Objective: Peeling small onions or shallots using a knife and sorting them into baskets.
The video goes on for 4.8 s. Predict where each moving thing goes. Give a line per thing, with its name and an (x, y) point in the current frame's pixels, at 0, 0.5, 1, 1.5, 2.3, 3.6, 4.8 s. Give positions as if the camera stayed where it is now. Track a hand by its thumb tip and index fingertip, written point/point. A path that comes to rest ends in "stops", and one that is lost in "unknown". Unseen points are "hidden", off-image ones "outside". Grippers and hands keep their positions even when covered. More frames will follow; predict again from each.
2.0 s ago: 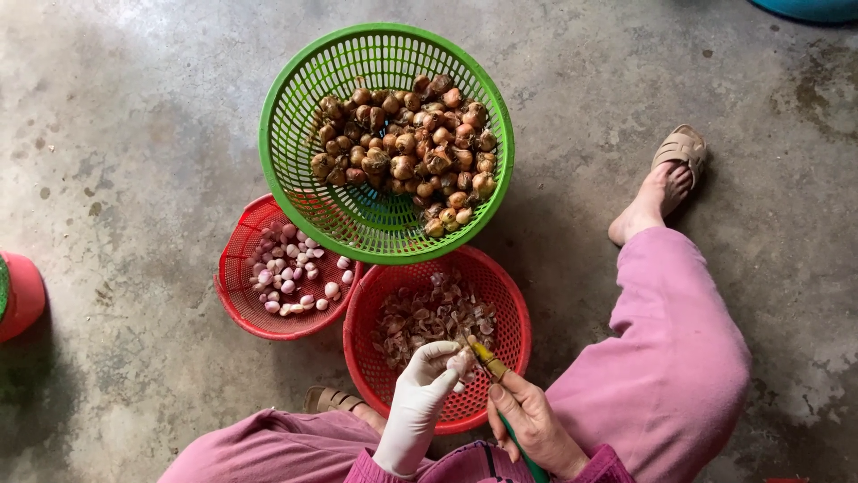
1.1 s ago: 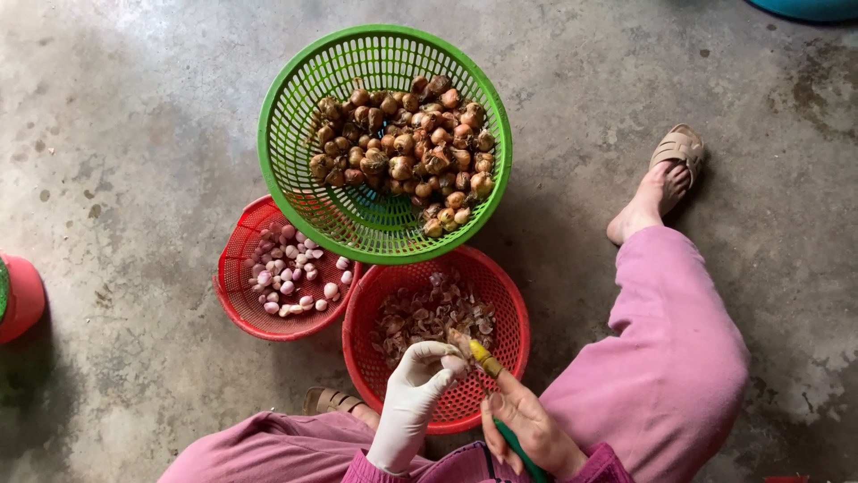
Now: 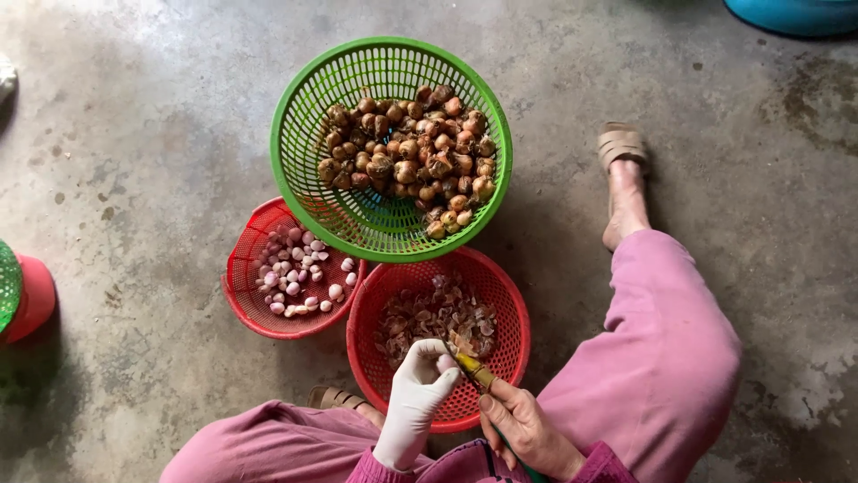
green-handled knife: (493, 416) (504, 406) (540, 354) (525, 378) (449, 400) (462, 398) (462, 403)
small shallot: hidden hidden hidden (447, 277) (412, 366) (425, 368) (420, 369)
left hand: (458, 375)/(451, 351) (365, 322)/(363, 318) (452, 207)/(448, 198) (447, 288)/(450, 257) (416, 380)/(404, 362) (422, 381)/(418, 356) (414, 377)/(412, 358)
right hand: (485, 401)/(466, 363) (500, 391)/(474, 360) (535, 373)/(520, 324) (522, 372)/(509, 328) (444, 410)/(428, 370) (457, 395)/(436, 367) (459, 394)/(435, 366)

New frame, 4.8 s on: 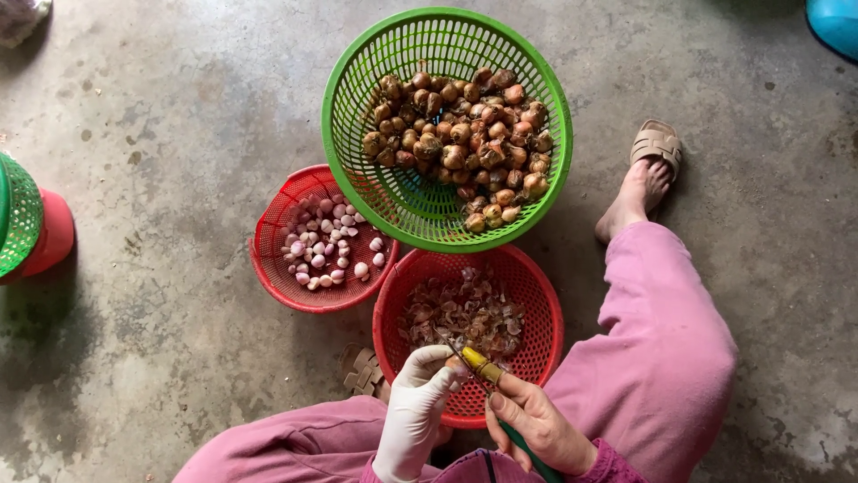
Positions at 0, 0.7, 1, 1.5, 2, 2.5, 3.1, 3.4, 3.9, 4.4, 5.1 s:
green-handled knife: (497, 407) (503, 404) (497, 401) (507, 401) (497, 410) (498, 410) (508, 407) (519, 404) (484, 397) (496, 402) (534, 402)
small shallot: (457, 366) (462, 370) (456, 373) (468, 371) (468, 365) (463, 369) (462, 370) (431, 351) (445, 366) hidden hidden
left hand: (451, 373)/(449, 354) (453, 375)/(454, 363) (457, 378)/(449, 360) (452, 375)/(455, 359) (463, 375)/(462, 351) (467, 375)/(462, 353) (453, 378)/(455, 353) (432, 361)/(430, 343) (451, 371)/(448, 355) (428, 356)/(425, 343) (495, 219)/(505, 214)
right hand: (497, 397)/(471, 365) (506, 400)/(475, 368) (490, 405)/(469, 369) (506, 391)/(478, 369) (494, 403)/(473, 368) (495, 404)/(472, 372) (506, 388)/(485, 359) (518, 378)/(502, 340) (486, 407)/(468, 361) (494, 394)/(478, 361) (530, 402)/(515, 350)

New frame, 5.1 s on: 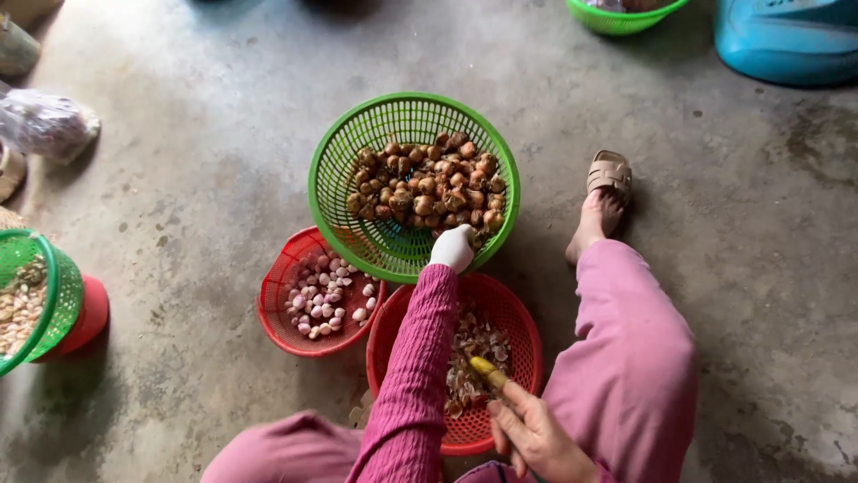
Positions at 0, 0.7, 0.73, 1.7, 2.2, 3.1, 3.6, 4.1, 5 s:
green-handled knife: (499, 408) (524, 445) (519, 448) (461, 424) (459, 421) (482, 431) (468, 422) (489, 434) (467, 418)
small shallot: hidden (452, 368) (451, 371) (429, 394) (428, 390) (431, 383) (430, 384) (454, 408) (436, 387)
left hand: (462, 247)/(472, 241) (449, 379)/(451, 352) (448, 386)/(448, 357) (432, 405)/(423, 380) (433, 405)/(424, 379) (435, 396)/(430, 368) (431, 396)/(424, 374) (454, 410)/(452, 398) (430, 391)/(432, 377)
right hand: (493, 407)/(479, 361) (511, 420)/(502, 359) (503, 425)/(497, 359) (461, 435)/(443, 387) (461, 434)/(443, 391) (474, 405)/(458, 366) (466, 423)/(449, 375) (471, 405)/(459, 378) (470, 425)/(452, 388)

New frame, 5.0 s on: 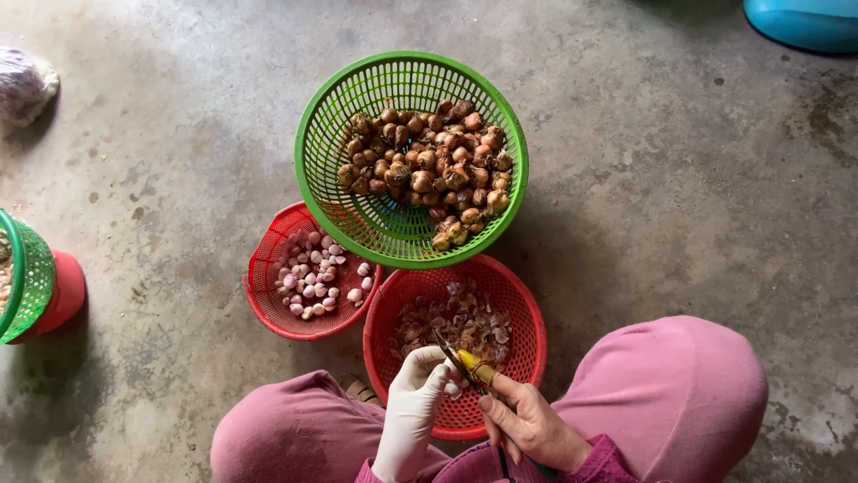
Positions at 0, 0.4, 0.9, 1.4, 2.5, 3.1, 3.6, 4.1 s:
green-handled knife: (483, 396) (495, 405) (481, 395) (494, 400) (483, 401) (500, 411) (487, 404) (486, 400)

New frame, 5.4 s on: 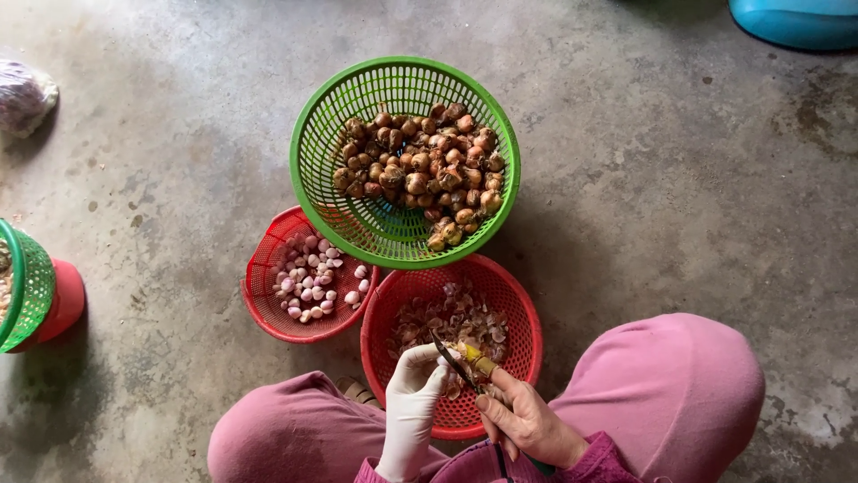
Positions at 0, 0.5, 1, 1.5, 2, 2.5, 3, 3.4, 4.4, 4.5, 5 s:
green-handled knife: (480, 393) (488, 404) (491, 407) (493, 403) (486, 408) (489, 412) (495, 411) (493, 409) (507, 380) (514, 382) (522, 373)
left hand: (446, 369)/(442, 352) (456, 378)/(447, 354) (439, 363)/(444, 352) (449, 371)/(446, 359) (456, 377)/(447, 357) (458, 382)/(447, 361) (457, 378)/(454, 361) (459, 373)/(452, 359) (448, 230)/(445, 223) (449, 228)/(440, 220) (457, 232)/(449, 220)
right hand: (480, 402)/(463, 359) (486, 391)/(470, 353) (485, 393)/(464, 355) (490, 392)/(462, 361) (487, 396)/(460, 360) (487, 397)/(461, 362) (489, 391)/(465, 366) (488, 395)/(465, 370) (506, 372)/(493, 336) (511, 369)/(498, 331) (522, 364)/(511, 326)

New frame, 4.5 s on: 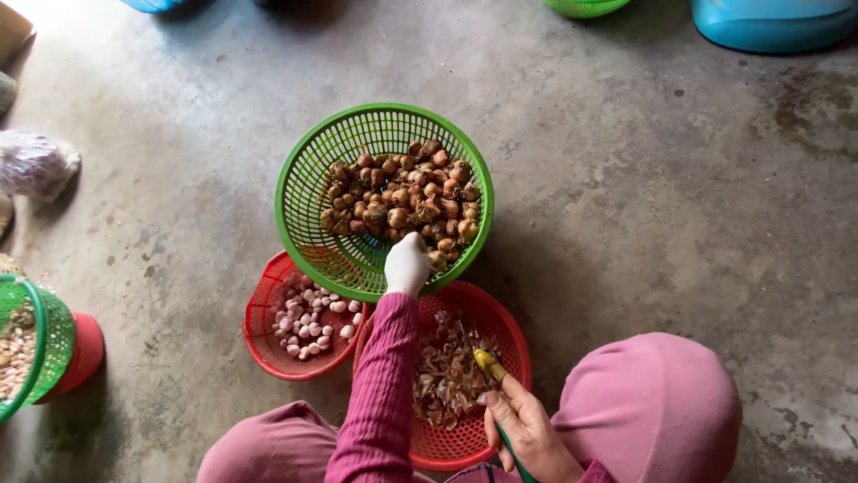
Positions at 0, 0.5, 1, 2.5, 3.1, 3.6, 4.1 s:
green-handled knife: (493, 411) (501, 400) (488, 427) (455, 434) (464, 443) (475, 443) (456, 428)
plump brown shallot: hidden (429, 246) (438, 378) (438, 393) (442, 398) (429, 416) (430, 400)
left hand: (431, 256)/(423, 249) (438, 261)/(429, 249) (437, 401)/(421, 356) (431, 409)/(421, 369) (446, 422)/(429, 388) (431, 425)/(425, 400) (421, 402)/(418, 379)
right hand: (489, 397)/(477, 358) (499, 391)/(489, 353) (483, 407)/(468, 366) (450, 439)/(453, 373) (457, 433)/(454, 382) (477, 426)/(445, 398) (453, 436)/(446, 385)

